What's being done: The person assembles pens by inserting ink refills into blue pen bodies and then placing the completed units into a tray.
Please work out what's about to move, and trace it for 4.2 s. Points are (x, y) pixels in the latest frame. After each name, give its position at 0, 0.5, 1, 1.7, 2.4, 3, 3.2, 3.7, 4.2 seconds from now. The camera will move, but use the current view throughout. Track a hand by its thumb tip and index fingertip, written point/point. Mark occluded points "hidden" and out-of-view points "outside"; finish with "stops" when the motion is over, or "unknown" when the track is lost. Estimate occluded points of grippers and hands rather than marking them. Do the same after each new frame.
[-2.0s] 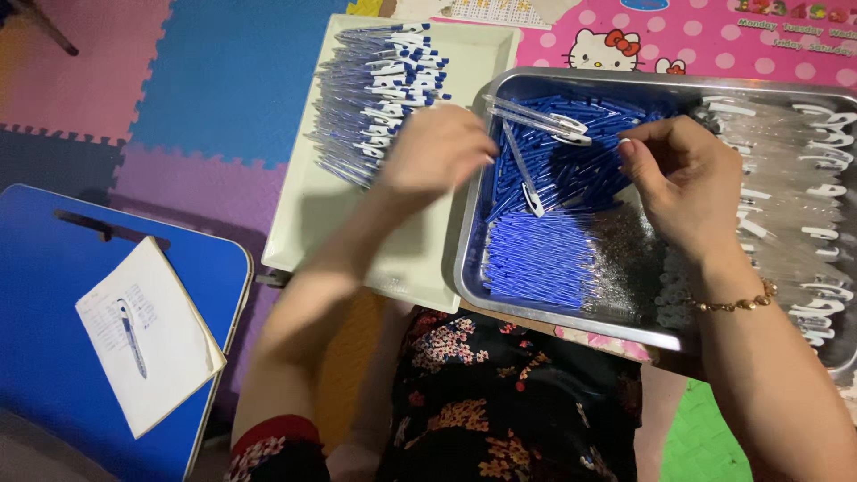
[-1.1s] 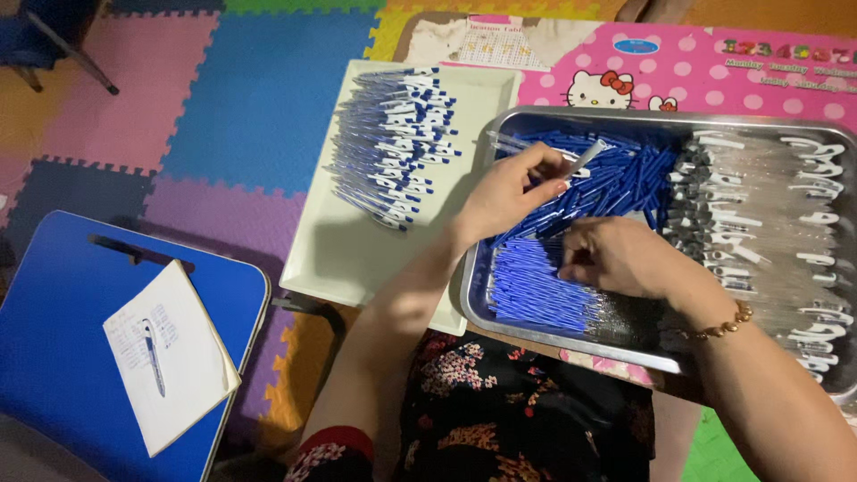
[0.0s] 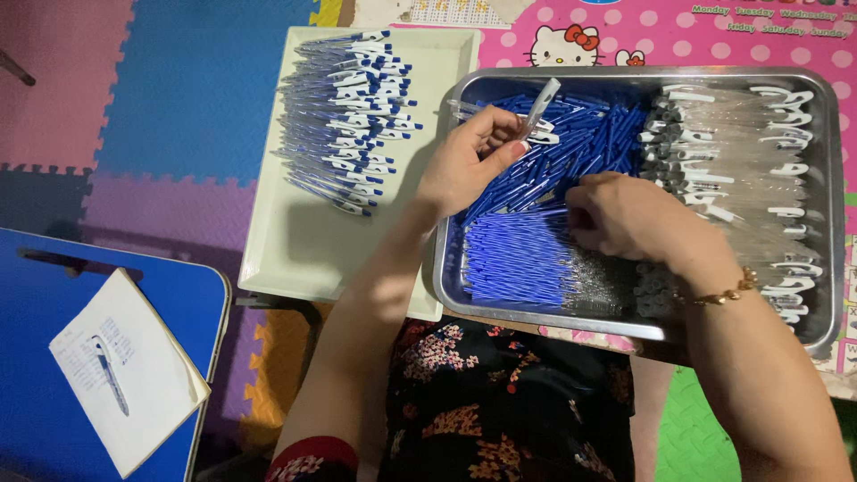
clear pen barrel with white clip: (536, 114) (547, 126) (555, 142) (561, 149) (561, 161) (538, 124) (541, 129) (561, 151) (563, 150)
thin blue ink refill: (593, 181) (594, 198) (634, 162) (665, 146) (707, 124) hidden hidden hidden hidden
left hand: (523, 146)/(525, 133) (529, 155)/(529, 142) (532, 164)/(539, 152) (536, 170)/(548, 157) (540, 173)/(548, 163) (523, 153)/(526, 135) (524, 155)/(529, 140) (538, 171)/(544, 156) (536, 172)/(545, 155)
right hand: (580, 238)/(586, 229) (592, 224)/(576, 213) (595, 199)/(594, 194) (600, 133)/(599, 130) (700, 112)/(628, 88) (578, 183)/(566, 176) (577, 179)/(576, 173) (629, 112)/(664, 76) (613, 121)/(649, 93)

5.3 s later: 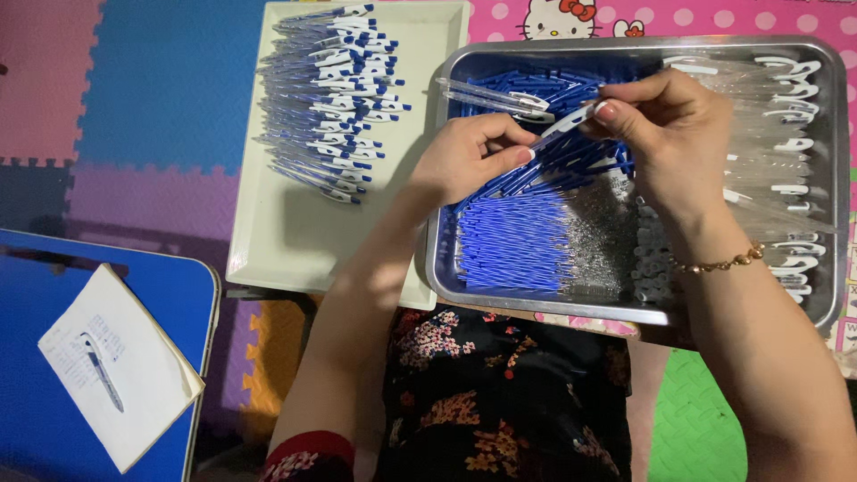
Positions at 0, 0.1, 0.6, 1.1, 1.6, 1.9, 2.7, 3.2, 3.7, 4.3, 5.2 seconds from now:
clear pen barrel with white clip: (557, 130) (557, 131) (555, 136) (556, 137) (555, 134) (557, 131) (324, 114) hidden hidden hidden hidden
clear pen barrel with white clip: (499, 106) (499, 106) (499, 106) (499, 106) (499, 106) (499, 106) (499, 106) (499, 106) (518, 112) (547, 138) (542, 142)
left hand: (528, 154)/(536, 148) (528, 154)/(536, 148) (529, 157)/(537, 152) (527, 158)/(534, 153) (528, 155)/(536, 150) (527, 151)/(536, 143) (290, 120)/(295, 106) (477, 117)/(482, 95) (503, 111)/(500, 108) (521, 149)/(541, 131) (519, 147)/(541, 134)
right hand: (596, 105)/(608, 98) (598, 106)/(606, 102) (595, 106)/(600, 109) (598, 111)/(594, 105) (600, 103)/(599, 101) (619, 95)/(609, 95) (613, 96)/(622, 102) (571, 206)/(606, 193) (589, 166)/(596, 151) (572, 204)/(579, 183) (597, 123)/(615, 118)

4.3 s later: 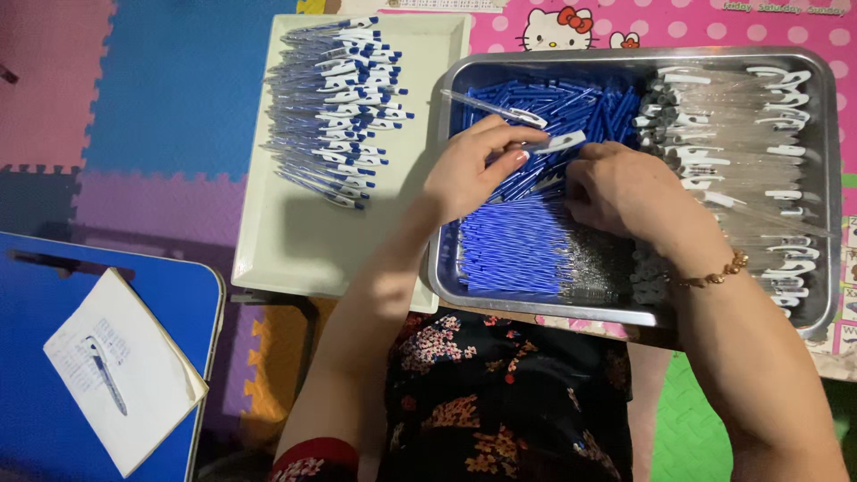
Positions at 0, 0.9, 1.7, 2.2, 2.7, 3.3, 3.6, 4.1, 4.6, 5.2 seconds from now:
clear pen barrel with white clip: (546, 146) (542, 150) (544, 144) (527, 132) (532, 136) (545, 150) (540, 147) (537, 143) stops
right hand: (572, 210)/(578, 191) (594, 132)/(611, 126) (582, 128)/(576, 123) (533, 229)/(539, 214) (597, 123)/(636, 87) (596, 107)/(714, 39) (573, 129)/(575, 94) (581, 193)/(576, 179) (579, 188)/(577, 161) (588, 127)/(597, 117)

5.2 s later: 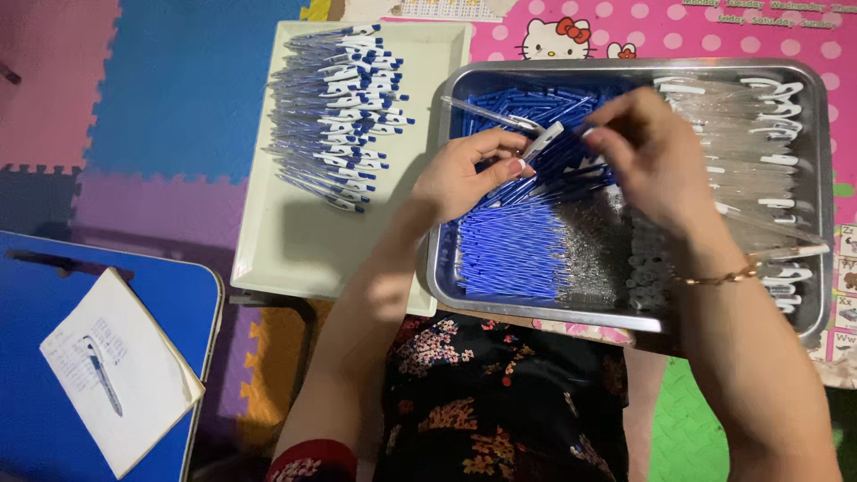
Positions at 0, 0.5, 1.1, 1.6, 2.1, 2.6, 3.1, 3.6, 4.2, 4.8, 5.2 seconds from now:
clear pen barrel with white clip: (538, 145) (541, 150) (542, 153) (546, 155) (547, 158) stops
dark blue pen plunger: (581, 130) (602, 118) (607, 114) (589, 129) (585, 133) (579, 135) stops
left hand: (521, 163)/(534, 149) (524, 167)/(535, 156) (523, 169)/(538, 158) (521, 169)/(541, 161) (524, 177)/(540, 164) (520, 171)/(535, 160) (524, 178)/(538, 168) (525, 176)/(539, 165) (524, 178)/(537, 172) stops
right hand: (586, 132)/(595, 123) (625, 115)/(634, 99) (624, 107)/(642, 101) (602, 116)/(621, 118) (598, 117)/(620, 127) (583, 129)/(593, 136) (571, 140)/(584, 142) (578, 135)/(590, 136) (577, 139)/(580, 135) (580, 134)/(587, 136) (577, 137)/(580, 133)

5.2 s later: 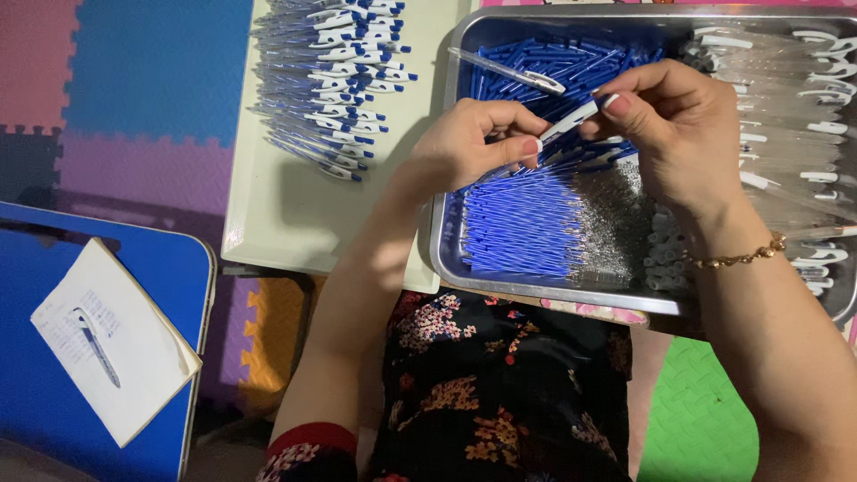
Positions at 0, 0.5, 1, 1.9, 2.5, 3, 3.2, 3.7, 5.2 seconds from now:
clear pen barrel with white clip: (562, 126) (563, 122) (440, 67) hidden hidden hidden hidden hidden hidden
clear pen barrel with white clip: (506, 70) (506, 70) (506, 70) (506, 70) (506, 70) (506, 70) (506, 70) (506, 70) (557, 99)
thin blue ink refill: hidden hidden hidden hidden hidden (527, 110) (525, 112) (506, 86) (539, 58)
left hand: (540, 145)/(552, 140) (540, 143)/(554, 136) (424, 75)/(440, 63) (510, 136)/(517, 122) (534, 174)/(522, 169) (532, 126)/(536, 106) (527, 118)/(525, 105) (520, 103)/(522, 93) (545, 107)/(551, 93)
right hand: (604, 97)/(606, 92) (611, 93)/(612, 90) (611, 83)/(620, 82) (581, 149)/(583, 139) (593, 150)/(598, 140) (565, 135)/(559, 118) (568, 132)/(568, 130) (603, 212)/(588, 195) (597, 214)/(600, 202)

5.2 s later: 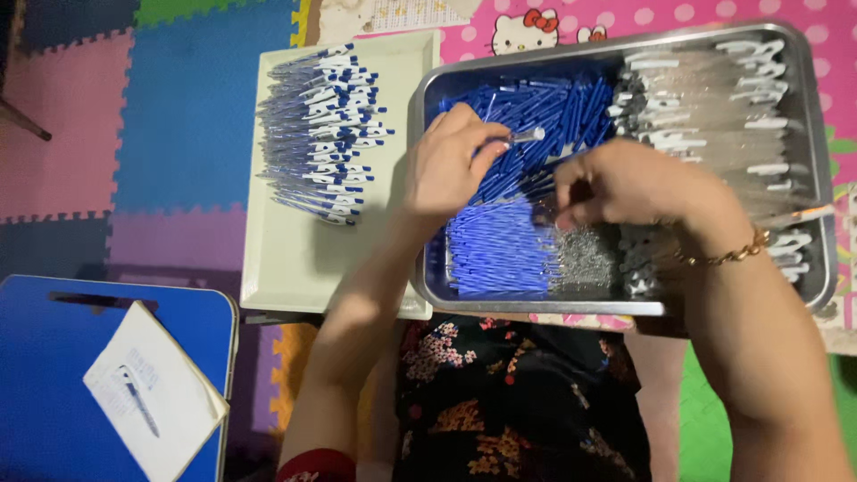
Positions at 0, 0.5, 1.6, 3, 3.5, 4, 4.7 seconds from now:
clear pen barrel with white clip: (514, 138) (520, 163) (520, 163) (535, 195) (516, 150) (517, 153) (501, 135)
thin blue ink refill: (489, 107) hidden hidden (518, 142) hidden hidden hidden
left hand: (501, 146)/(506, 134) (507, 173)/(513, 158) (506, 175)/(510, 160) (526, 199)/(527, 187) (503, 169)/(505, 153) (505, 171)/(507, 156) (491, 157)/(494, 142)
right hand: (564, 232)/(566, 221) (560, 138)/(571, 133) (564, 140)/(555, 141) (528, 147)/(526, 138) (572, 85)/(539, 122) (562, 98)/(532, 113) (558, 152)/(557, 153)

